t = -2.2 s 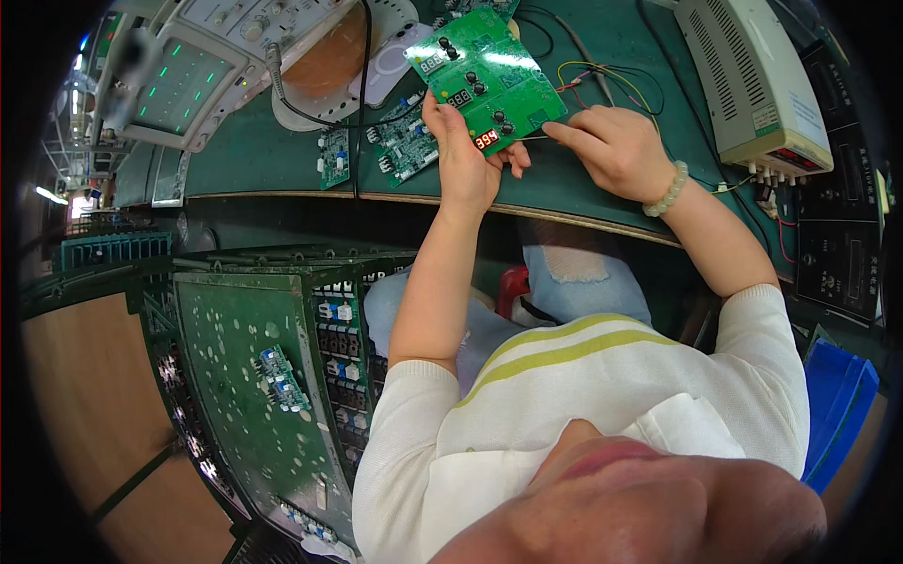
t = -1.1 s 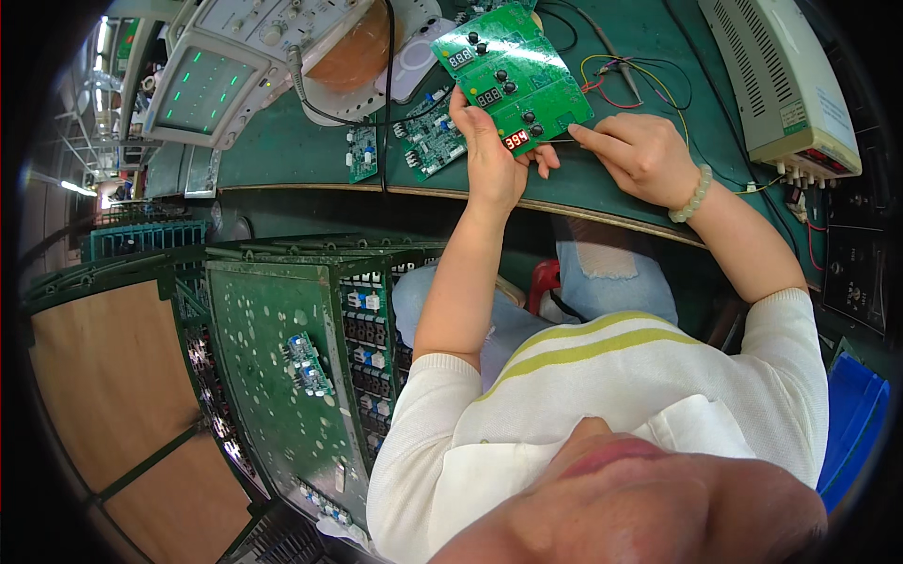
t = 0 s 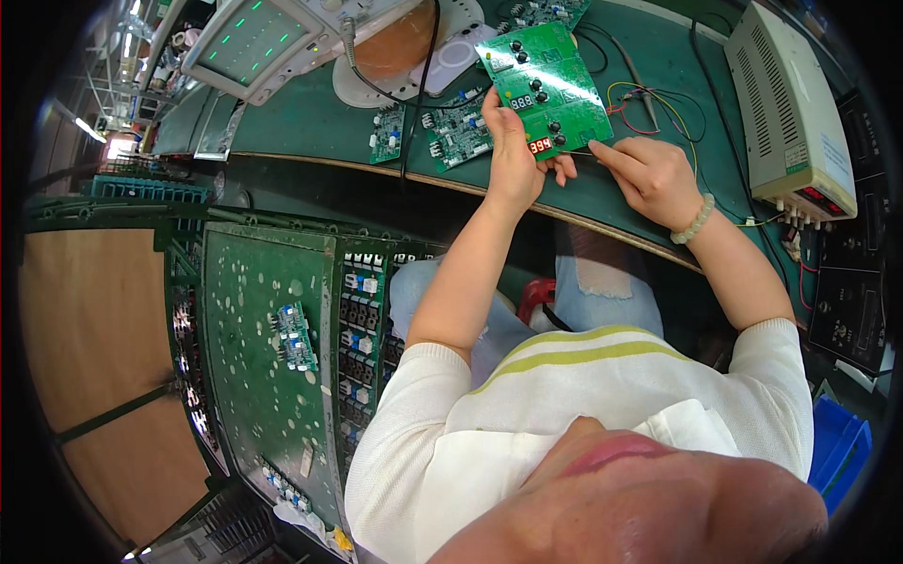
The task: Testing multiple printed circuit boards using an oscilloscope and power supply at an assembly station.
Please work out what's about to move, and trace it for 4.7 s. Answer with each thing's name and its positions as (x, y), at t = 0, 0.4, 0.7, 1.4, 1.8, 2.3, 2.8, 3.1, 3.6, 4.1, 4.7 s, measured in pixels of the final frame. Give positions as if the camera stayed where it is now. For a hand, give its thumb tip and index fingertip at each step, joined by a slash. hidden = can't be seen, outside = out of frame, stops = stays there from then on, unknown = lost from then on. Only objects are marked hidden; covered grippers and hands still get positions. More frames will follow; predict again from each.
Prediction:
large green three-display circuit board panel: (545, 89) (546, 91) (546, 88) (574, 98) (579, 97) (558, 94) (597, 112) (612, 100) hidden (777, 537) (776, 521)
thin black-handled screwdriver: (583, 154) (584, 154) (583, 153) (669, 137) (667, 138) (672, 128) (677, 119) hidden hidden hidden hidden
power wires with white connector: (642, 90) (642, 90) (642, 90) (640, 134) (632, 139) (636, 124) (672, 112) stops
left hand: (502, 104)/(515, 83) (499, 108)/(514, 86) (499, 105)/(515, 84) (545, 121)/(536, 93) (550, 114)/(548, 93) (536, 115)/(532, 93) (580, 147)/(552, 91) (323, 128)/(333, 125) (427, 105)/(395, 111) (361, 91)/(346, 112) (362, 57)/(349, 72)
right hand: (617, 167)/(598, 146) (618, 169)/(602, 149) (617, 167)/(600, 148) (631, 146)/(626, 123) (617, 152)/(610, 118) (625, 147)/(616, 118) (639, 118)/(629, 99) (646, 115)/(641, 92) unknown

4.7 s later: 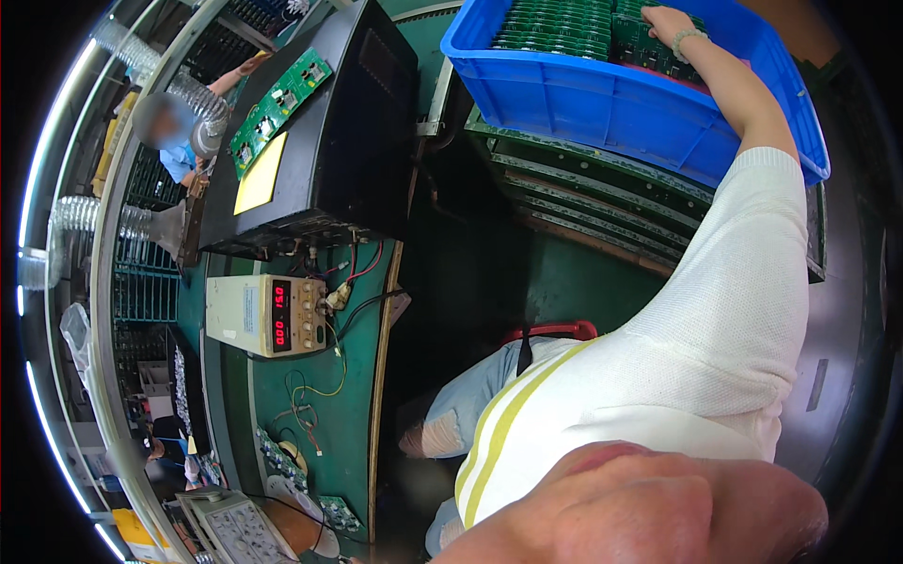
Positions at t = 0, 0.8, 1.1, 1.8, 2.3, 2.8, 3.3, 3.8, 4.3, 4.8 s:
small green single-display circuit board: hidden (353, 536) (323, 502) (334, 493) (320, 491) (331, 481) (332, 476) (331, 466) stops
thin black-handled screwdriver: hidden outside (434, 114) (324, 427) (297, 408) (309, 443) (313, 448) (311, 434) stops
power wires with white connector: (303, 406) (303, 406) (303, 406) (305, 412) (305, 415) (315, 458) (319, 465) (315, 444) (289, 414) (288, 421)
left hand: (313, 543)/(325, 549) (337, 544)/(334, 541) (306, 515)/(307, 497) (329, 492)/(325, 482) (324, 485)/(305, 484) (343, 465)/(313, 476) (349, 464)/(313, 473) (353, 455)/(312, 471) (342, 468)/(314, 487) (334, 470)/(318, 475)
right hand: (651, 26)/(652, 29) outside (326, 419)/(315, 427) (340, 431)/(327, 428) (307, 420)/(304, 422) (315, 457)/(311, 457) (319, 460)/(316, 461) (315, 444)/(310, 444) (310, 443)/(305, 439) (316, 447)/(308, 447)

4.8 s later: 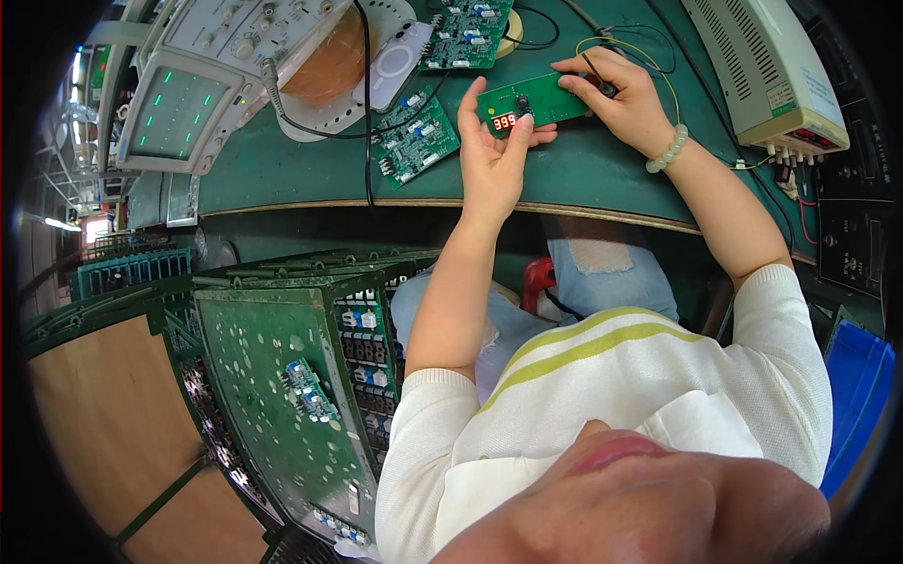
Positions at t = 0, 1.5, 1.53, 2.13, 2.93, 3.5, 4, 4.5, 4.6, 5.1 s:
thin black-handled screwdriver: (600, 79) (577, 73) (577, 73) (575, 73) (573, 73) stops
left hand: (531, 120)/(491, 81) (550, 134)/(496, 84) stops
right hand: (568, 86)/(562, 70) (545, 106)/(559, 78) (545, 106)/(559, 78) unknown

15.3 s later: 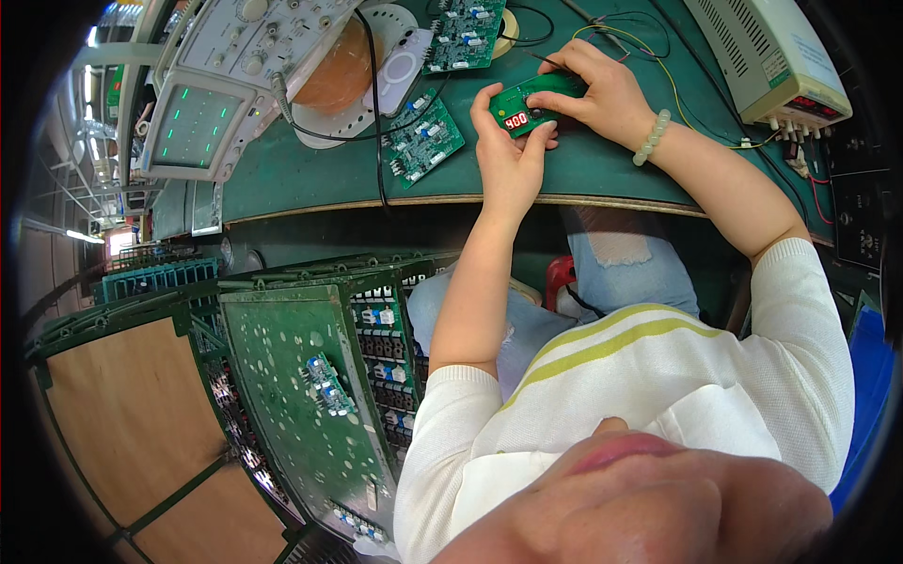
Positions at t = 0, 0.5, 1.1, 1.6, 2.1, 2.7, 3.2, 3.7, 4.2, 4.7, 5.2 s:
small green single-display circuit board: (536, 104) (537, 104) (535, 103) (537, 102) (552, 98) (524, 90) (516, 91) (516, 90) (515, 88) (547, 91) (550, 72)
thin black-handled screwdriver: hidden (559, 67) (556, 67) (558, 67) (570, 63) (593, 61) (550, 102) (548, 104) (587, 78) (635, 58) (631, 49)
power wires with white connector: (608, 31) (608, 31) (608, 31) (608, 31) (608, 31) (608, 31) (608, 31) (608, 31) (608, 31) (598, 53) (596, 32)

